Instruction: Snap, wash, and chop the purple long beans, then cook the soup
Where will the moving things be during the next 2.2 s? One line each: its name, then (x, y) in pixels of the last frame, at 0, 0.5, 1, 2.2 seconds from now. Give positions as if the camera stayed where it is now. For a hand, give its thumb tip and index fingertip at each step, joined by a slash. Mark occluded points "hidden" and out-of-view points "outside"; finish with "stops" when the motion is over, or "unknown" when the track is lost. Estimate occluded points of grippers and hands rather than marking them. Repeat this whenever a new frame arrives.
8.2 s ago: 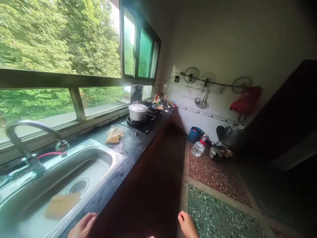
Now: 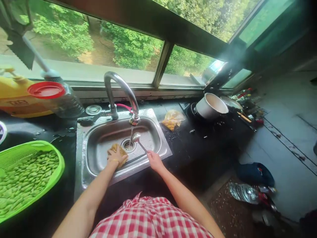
yellow-brown dishcloth: (118, 154) (135, 132) (129, 142) (128, 144)
left hand: (125, 153)/(118, 146) (137, 136)/(138, 131) (138, 135)/(140, 135) (127, 136)/(130, 133)
right hand: (148, 155)/(144, 154) (142, 147)/(139, 149) (143, 149)/(139, 151) (139, 150)/(138, 153)

